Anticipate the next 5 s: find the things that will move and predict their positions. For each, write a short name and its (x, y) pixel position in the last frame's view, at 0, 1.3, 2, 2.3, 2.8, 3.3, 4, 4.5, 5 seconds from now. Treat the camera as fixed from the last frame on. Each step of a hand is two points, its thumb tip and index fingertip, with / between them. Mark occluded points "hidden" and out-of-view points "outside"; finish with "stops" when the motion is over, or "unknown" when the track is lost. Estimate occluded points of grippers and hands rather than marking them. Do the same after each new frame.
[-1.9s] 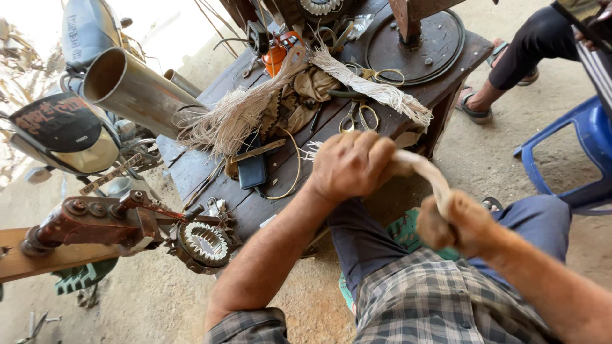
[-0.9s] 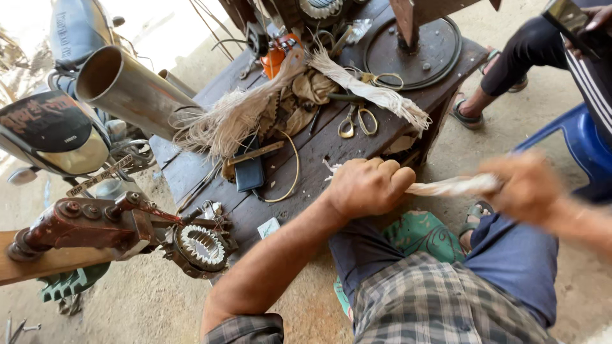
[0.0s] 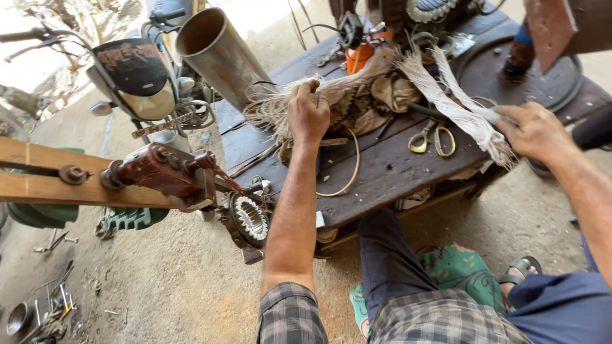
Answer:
twisted white string bundle: (464, 97) (478, 102) stops
twisted white string bundle: hidden (357, 109) (513, 200) (468, 204) (512, 202) (472, 241) (470, 104) stops
left hand: (327, 88)/(318, 82) (321, 135)/(321, 121) (447, 203)/(435, 193) (439, 196)/(418, 182) (464, 216)/(448, 231) (446, 230)/(431, 216) (333, 82)/(320, 74) (328, 81)/(331, 82) (356, 104)/(350, 84)
right hand: (495, 122)/(496, 110) (457, 167)/(482, 126) (564, 174)/(581, 176) (475, 224)/(483, 217) (542, 168)/(571, 166) (477, 262)/(488, 266) (491, 123)/(506, 104) (530, 175)/(552, 161) (512, 196)/(549, 150)

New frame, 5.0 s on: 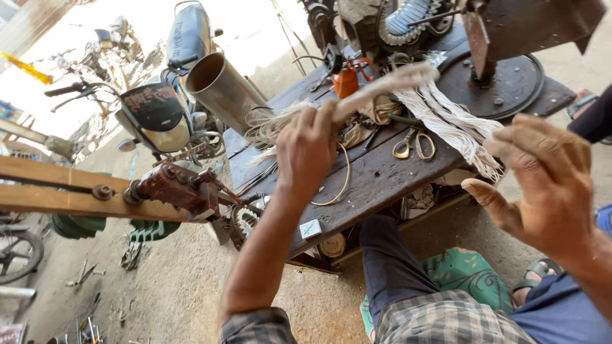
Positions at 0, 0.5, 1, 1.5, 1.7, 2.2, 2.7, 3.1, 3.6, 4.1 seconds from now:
twisted white string bundle: (352, 101) (409, 209) (466, 177) (463, 128) (457, 104) (458, 114) (441, 109) (449, 118) (396, 141) (404, 131)
twisted white string bundle: (445, 129) (445, 129) (445, 129) (445, 129) (445, 129) (445, 129) (428, 118) (436, 126) (386, 146) (390, 138)
loose hank of white string: (273, 124) (273, 124) (273, 124) (273, 124) (273, 124) (291, 126) (296, 118) (341, 123) (360, 152) (362, 156)
left hand: (336, 120)/(329, 103) (412, 190)/(418, 171) (429, 186)/(412, 196) (380, 148)/(365, 132) (317, 122)/(310, 118) (330, 135)/(293, 105) (319, 121)/(298, 93) (341, 122)/(321, 103) (358, 136)/(339, 132) (347, 153)/(349, 137)
right hand: (474, 185)/(498, 141) (473, 272)/(467, 274) (517, 165)/(521, 161) (535, 155)/(551, 147) (500, 130)/(516, 119) (478, 139)/(498, 123) (449, 147)/(474, 105) (452, 147)/(464, 113) (396, 168)/(407, 148) (403, 162)/(411, 138)

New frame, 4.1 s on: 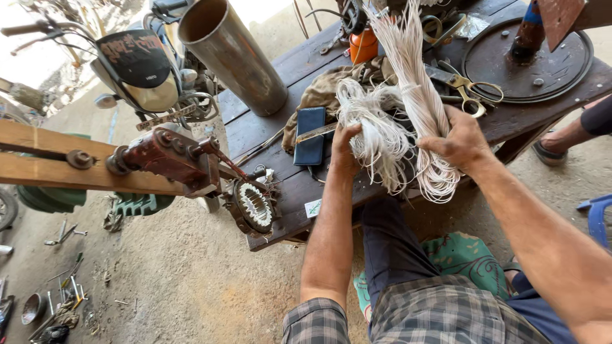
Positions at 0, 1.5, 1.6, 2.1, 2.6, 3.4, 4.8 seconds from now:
twisted white string bundle: (424, 107) (441, 104) (433, 103) hidden hidden hidden hidden
twisted white string bundle: (419, 115) (439, 108) (432, 108) hidden hidden hidden hidden
loose hank of white string: (375, 132) (380, 113) (375, 113) (393, 98) (406, 125) (421, 97) (427, 107)
left hand: (359, 128)/(360, 109) (371, 89)/(361, 67) (367, 83)/(354, 62) (397, 82)/(382, 64) (406, 105)/(416, 79) (383, 77)/(350, 51) (366, 114)/(373, 117)
right hand: (420, 142)/(430, 116) (430, 128)/(459, 109) (426, 119)/(455, 94) (388, 147)/(393, 81) (380, 154)/(388, 97) (418, 130)/(441, 107) (398, 155)/(405, 127)

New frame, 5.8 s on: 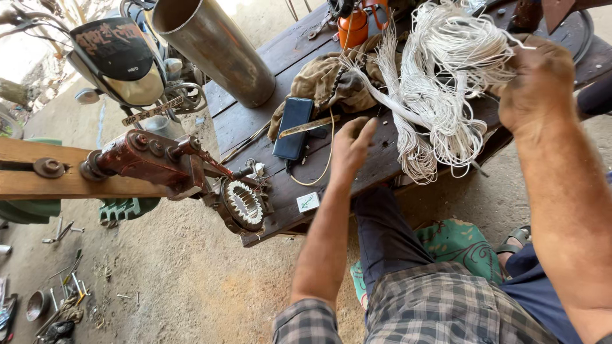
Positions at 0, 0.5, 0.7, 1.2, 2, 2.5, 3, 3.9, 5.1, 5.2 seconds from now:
loose hank of white string: (459, 62) (480, 65) (448, 82) (422, 81) (406, 104) stops
left hand: (371, 122)/(364, 119) (390, 87)/(371, 81) (398, 80)/(382, 71) (414, 79)/(401, 62) (417, 122)/(360, 66) (432, 127)/(392, 58) (441, 130)/(409, 70) (423, 125)/(409, 93) (426, 124)/(412, 98) (424, 122)/(412, 100)
right hand: (513, 42)/(507, 42) (510, 72)/(511, 65) (487, 80)/(484, 79) (471, 117)/(467, 86) (440, 141)/(430, 132) (447, 151)/(447, 148) (451, 144)/(448, 148) (438, 164)/(432, 171) (432, 166)/(430, 165) (435, 163)/(429, 162)

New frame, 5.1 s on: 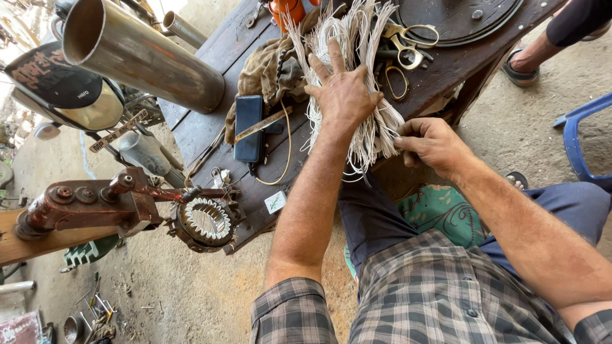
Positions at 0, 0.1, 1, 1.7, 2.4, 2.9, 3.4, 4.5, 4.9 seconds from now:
loose hank of white string: (346, 96) (346, 96) (346, 96) (346, 96) (346, 96) (346, 96) (346, 96) (356, 95) (361, 118)
left hand: (383, 97)/(365, 72) (380, 96)/(365, 73) (385, 150)/(379, 99) (401, 130)/(383, 91) (390, 57)/(334, 24) (469, 206)/(475, 153) (415, 171)/(429, 178) (353, 96)/(342, 83) (349, 127)/(366, 109)
right hand: (396, 140)/(394, 139) (398, 136)/(393, 136) (381, 105)/(375, 109) (427, 164)/(428, 170) outside/(610, 207) (517, 184)/(527, 186) (458, 200)/(448, 190) (397, 77)/(391, 87) (393, 104)/(396, 107)

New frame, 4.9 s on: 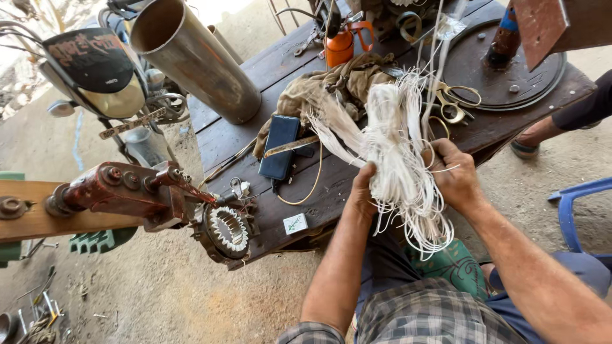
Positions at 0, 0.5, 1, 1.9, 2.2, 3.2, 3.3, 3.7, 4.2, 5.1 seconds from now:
loose hank of white string: (397, 158) (389, 166) (384, 156) (398, 118) (399, 119) (390, 136) (395, 124) (381, 124) (370, 134) (368, 142)
left hand: (376, 164)/(390, 150) (362, 183)/(387, 151) (359, 184)/(381, 142) (394, 143)/(390, 90) (385, 116)/(371, 65) (378, 117)/(367, 103) (389, 131)/(377, 109) (377, 140)/(366, 101) (381, 129)/(373, 123) (391, 148)/(379, 124)
right hand: (424, 151)/(424, 154) (428, 137)/(421, 144) (411, 162)/(415, 161) (379, 126)/(374, 116) (381, 124)/(375, 117) (429, 152)/(430, 142) (421, 141)/(422, 136) (411, 140)/(408, 125) (394, 147)/(380, 134) (384, 119)/(385, 113)

